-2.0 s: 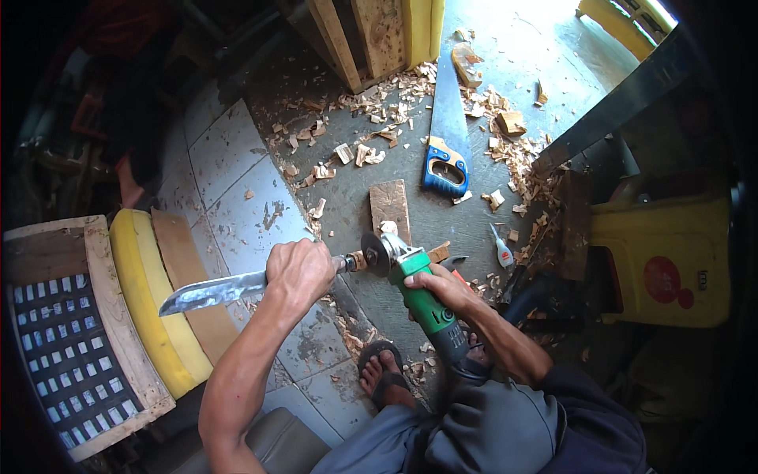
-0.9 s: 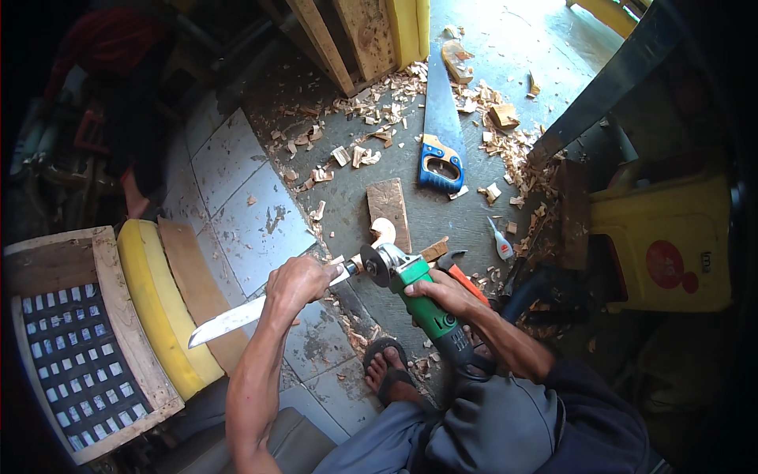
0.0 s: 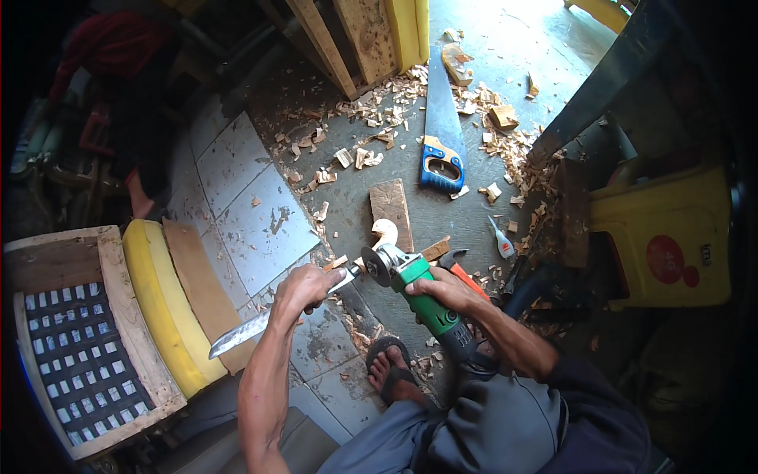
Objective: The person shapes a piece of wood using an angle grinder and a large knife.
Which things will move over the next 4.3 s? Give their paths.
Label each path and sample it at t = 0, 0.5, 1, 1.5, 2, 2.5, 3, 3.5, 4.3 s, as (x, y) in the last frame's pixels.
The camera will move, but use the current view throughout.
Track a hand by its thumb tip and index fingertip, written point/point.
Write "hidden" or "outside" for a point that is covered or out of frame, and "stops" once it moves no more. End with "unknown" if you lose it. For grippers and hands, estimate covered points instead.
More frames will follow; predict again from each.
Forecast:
large knife with wooden handle: (296, 301) (307, 302) (318, 304) (323, 303) (317, 308) (313, 310) (317, 306) (328, 312) (335, 316)
green angle grinder: (428, 302) (426, 300) (427, 302) (429, 305) (425, 300) (422, 299) (437, 287) (444, 298) (444, 271)
left hand: (343, 272)/(318, 301) (346, 272)/(325, 299) (344, 270)/(330, 299) (347, 272)/(333, 302) (347, 275)/(333, 306) (349, 278)/(330, 309) (352, 284)/(337, 298) (351, 300)/(343, 306) (351, 306)/(355, 316)
right hand: (410, 289)/(410, 286) (411, 287)/(411, 283) (410, 290)/(410, 280) (411, 294)/(413, 281) (408, 288)/(410, 282) (406, 285)/(408, 281) (423, 271)/(418, 271) (434, 283)/(430, 280) (430, 254)/(433, 250)

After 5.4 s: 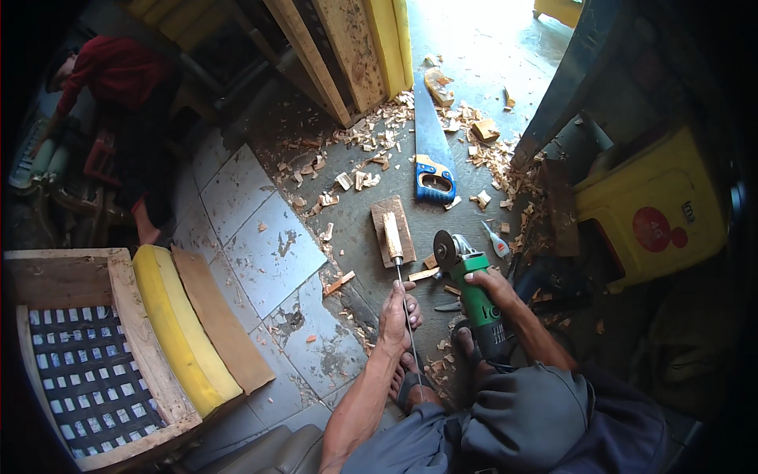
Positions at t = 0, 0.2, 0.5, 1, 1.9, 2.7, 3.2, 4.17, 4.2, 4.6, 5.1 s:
large knife with wooden handle: (405, 308) (397, 310) (364, 314) (356, 316) (358, 316) (361, 315) (359, 316) (364, 317) (366, 316) (366, 319) (357, 322)
green angle grinder: (475, 295) (473, 295) (466, 284) (448, 278) (447, 278) (444, 275) (441, 275) (439, 272) (440, 269) (433, 269) (438, 279)
left hand: (396, 283)/(413, 287) (392, 285)/(407, 292) (378, 300)/(379, 313) (373, 305)/(369, 315) (372, 305)/(374, 319) (368, 306)/(372, 321) (368, 306)/(372, 321) (363, 304)/(378, 319) (364, 303)/(379, 318) (361, 303)/(381, 316) (354, 295)/(374, 310)
right hand: (470, 276)/(465, 281) (465, 277)/(460, 282) (453, 269)/(451, 269) (427, 268)/(429, 263) (425, 267)/(426, 265) (426, 262)/(425, 261) (421, 262)/(420, 258) (423, 257)/(420, 257) (422, 257)/(418, 258) (417, 260)/(414, 256) (420, 274)/(412, 267)

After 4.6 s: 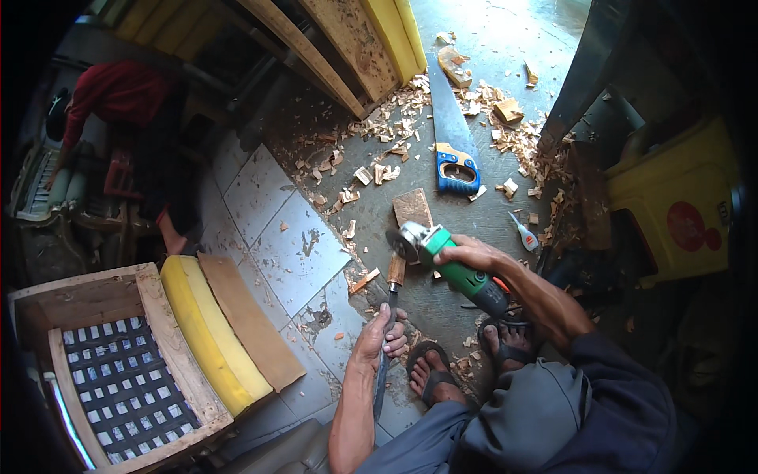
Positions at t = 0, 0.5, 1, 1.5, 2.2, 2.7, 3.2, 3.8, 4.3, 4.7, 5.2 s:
large knife with wooden handle: (388, 320) (380, 324) (394, 318) (408, 316) (408, 313) (410, 313) (410, 312) (408, 314) (370, 312) (326, 292) (336, 291)
green angle grinder: (456, 268) (460, 279) (456, 288) (449, 301) (448, 302) (452, 304) (454, 305) (450, 307) (476, 293) (485, 314) (472, 329)
left hand: (383, 304)/(404, 317) (376, 297)/(398, 311) (382, 294)/(409, 301) (392, 294)/(420, 301) (393, 294)/(421, 302) (398, 295)/(423, 303) (398, 293)/(423, 302) (393, 296)/(421, 304) (376, 301)/(382, 320) (364, 288)/(347, 300) (378, 291)/(377, 295)
right hand: (438, 261)/(437, 253) (441, 276)/(435, 266) (444, 270)/(439, 282) (442, 282)/(435, 297) (441, 285)/(434, 299) (445, 286)/(435, 298) (447, 285)/(438, 300) (442, 287)/(435, 302) (464, 282)/(462, 279) (467, 312)/(468, 282) (455, 334)/(462, 295)

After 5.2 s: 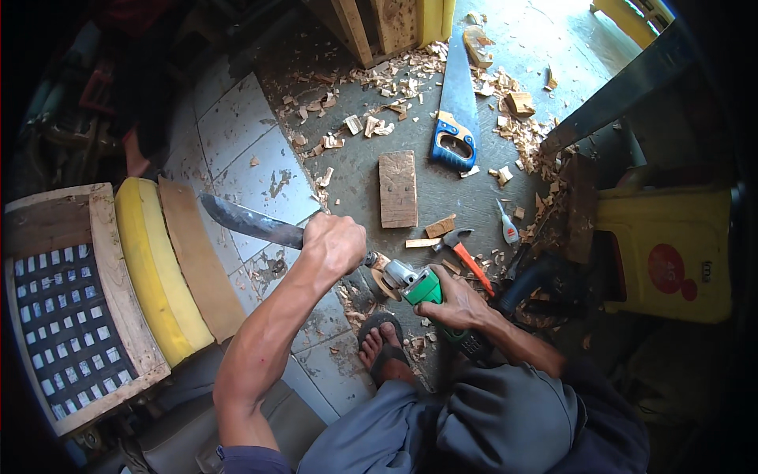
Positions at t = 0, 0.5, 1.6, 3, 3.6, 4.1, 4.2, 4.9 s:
large knife with wooden handle: (301, 239) (301, 240) (297, 246) (292, 290) (293, 295) (294, 281) (288, 287) (293, 294)
left hand: (347, 248)/(345, 252) (349, 253)/(347, 253) (346, 253)/(344, 258) (357, 278)/(344, 282) (349, 283)/(345, 286) (342, 279)/(343, 280) (334, 286)/(336, 283) (340, 292)/(340, 288)
right hand: (421, 311)/(432, 271) (420, 313)/(435, 274) (424, 307)/(434, 279) (426, 290)/(417, 294) (425, 289)/(416, 295) (433, 286)/(420, 293) (426, 288)/(415, 295) (426, 291)/(416, 297)

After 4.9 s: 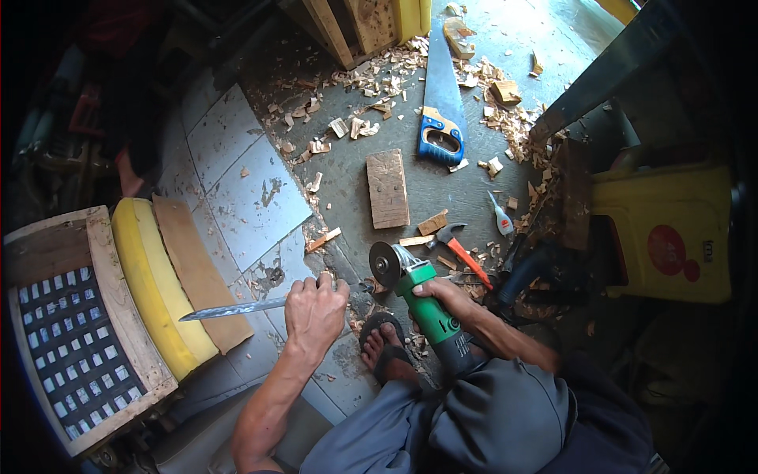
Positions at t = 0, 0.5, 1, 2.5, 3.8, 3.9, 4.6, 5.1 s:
green angle grinder: (428, 307) (422, 308) (422, 309) (420, 311) (415, 313) (416, 310) (423, 304) (412, 316)
left hand: (332, 297)/(332, 293) (328, 299)/(337, 285) (330, 299)/(341, 283) (338, 303)/(347, 285) (345, 305)/(349, 286) (345, 302)/(349, 284) (340, 302)/(346, 286) (335, 298)/(331, 297)
right hand: (418, 289)/(410, 295) (412, 292)/(405, 300) (410, 292)/(404, 301) (408, 294)/(401, 300) (400, 296)/(398, 302) (402, 294)/(397, 299) (412, 287)/(406, 297) (398, 300)/(395, 304)

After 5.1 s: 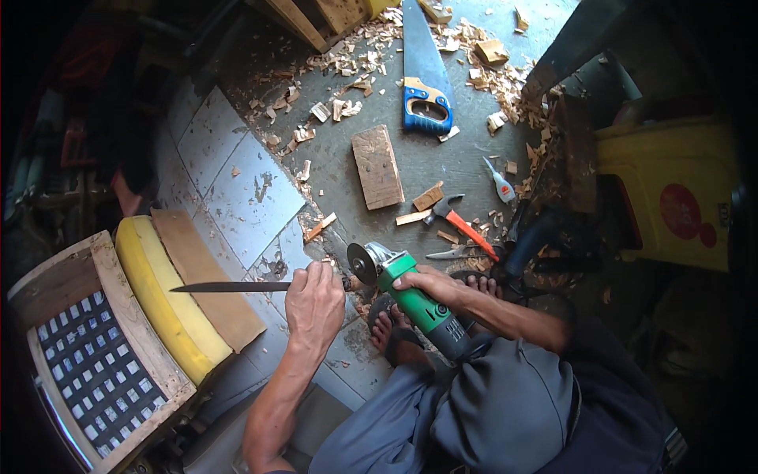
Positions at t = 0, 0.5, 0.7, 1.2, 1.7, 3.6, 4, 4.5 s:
large knife with wooden handle: (281, 287) (278, 302) (278, 301) (285, 299) (278, 292) (283, 298) stops
left hand: (334, 286)/(330, 286) (329, 297)/(326, 298) (330, 296)/(326, 297) (341, 300)/(339, 301) (332, 289)/(331, 289) (334, 295)/(334, 295) (329, 295)/(327, 295) (298, 291)/(305, 272)

